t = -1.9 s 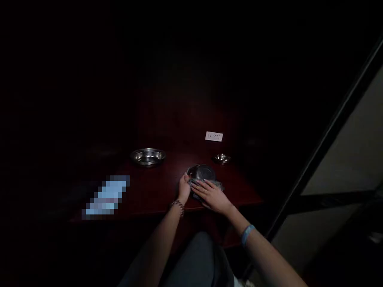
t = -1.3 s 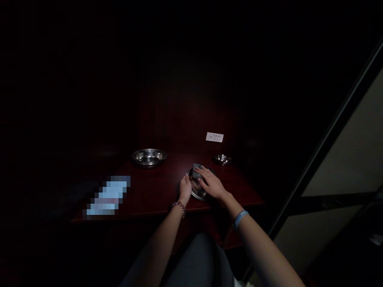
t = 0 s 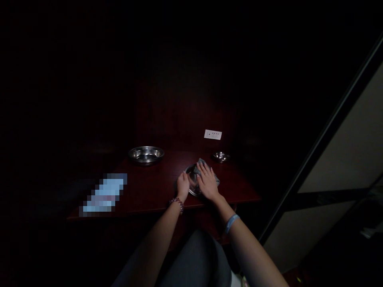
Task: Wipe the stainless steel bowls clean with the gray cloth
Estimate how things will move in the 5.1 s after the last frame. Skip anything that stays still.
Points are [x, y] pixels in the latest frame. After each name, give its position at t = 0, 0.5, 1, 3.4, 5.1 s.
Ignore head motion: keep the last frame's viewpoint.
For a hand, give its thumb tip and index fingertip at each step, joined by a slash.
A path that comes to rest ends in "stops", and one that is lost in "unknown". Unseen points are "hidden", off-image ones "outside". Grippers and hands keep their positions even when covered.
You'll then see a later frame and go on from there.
large stainless steel bowl with label inside: [198, 180] [198, 180] [200, 180] [194, 173] [201, 168]
gray cloth: [206, 171] [205, 177] [211, 173] [194, 183] [209, 179]
left hand: [185, 171]/[190, 176] [185, 171]/[189, 177] [186, 171]/[190, 178] [176, 168]/[180, 176] [193, 173]/[194, 172]
right hand: [198, 176]/[197, 165] [205, 190]/[199, 180] [210, 178]/[207, 170] [192, 193]/[190, 178] [209, 177]/[205, 179]

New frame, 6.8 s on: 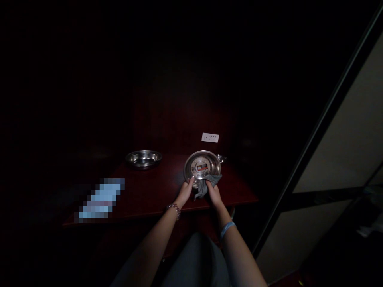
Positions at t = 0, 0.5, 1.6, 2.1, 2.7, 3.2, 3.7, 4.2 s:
left hand: [195, 176]/[198, 177] [202, 182]/[203, 183] [197, 181]/[198, 183] [196, 180]/[199, 182] [197, 179]/[199, 182] [194, 176]/[197, 180] [191, 173]/[195, 176] [199, 179]/[199, 175]
right hand: [207, 181]/[204, 178] [209, 180]/[205, 179] [207, 184]/[202, 186] [207, 183]/[202, 187] [208, 180]/[204, 179] stops

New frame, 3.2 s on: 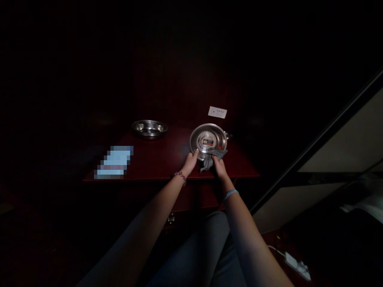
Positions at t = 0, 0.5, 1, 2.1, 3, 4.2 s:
left hand: [199, 149]/[201, 153] [196, 146]/[200, 150] [204, 153]/[203, 149] [202, 153]/[203, 150] [191, 145]/[193, 145] [195, 147]/[195, 146]

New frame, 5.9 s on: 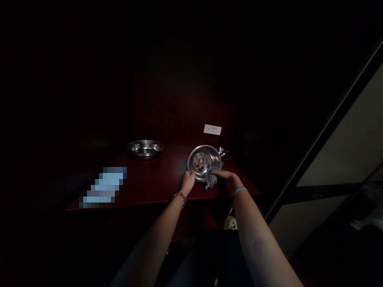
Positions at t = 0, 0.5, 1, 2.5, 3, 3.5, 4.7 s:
large stainless steel bowl with label inside: [204, 163] [202, 162] [192, 152] [194, 155] stops
gray cloth: [212, 175] [209, 172] [198, 165] [198, 171] [203, 168] hidden [201, 170]
left hand: [198, 171]/[198, 169] [193, 166]/[195, 166] [190, 166]/[191, 164] unknown
right hand: [211, 172]/[212, 176] [209, 168]/[207, 168] [196, 165]/[191, 166] [200, 168]/[198, 168] [206, 166]/[204, 168] unknown

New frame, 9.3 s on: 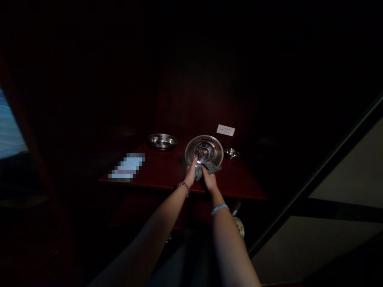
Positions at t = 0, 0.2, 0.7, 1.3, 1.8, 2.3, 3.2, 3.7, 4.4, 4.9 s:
large stainless steel bowl with label inside: [204, 152] [204, 152] [205, 152] [205, 152] [203, 152] [205, 152] [211, 153] [210, 153] [205, 155] [210, 161]
gray cloth: [206, 168] [206, 168] [206, 168] [207, 170] [205, 169] [208, 168] [210, 169] [211, 169] [222, 166] [222, 163]
left hand: [197, 158]/[198, 157] [197, 159]/[198, 157] [198, 159]/[198, 156] [198, 158]/[199, 159] [196, 158]/[197, 157] [199, 161]/[200, 159] [206, 164]/[206, 162] [202, 163]/[204, 161] [196, 160]/[199, 163] [198, 161]/[202, 166]

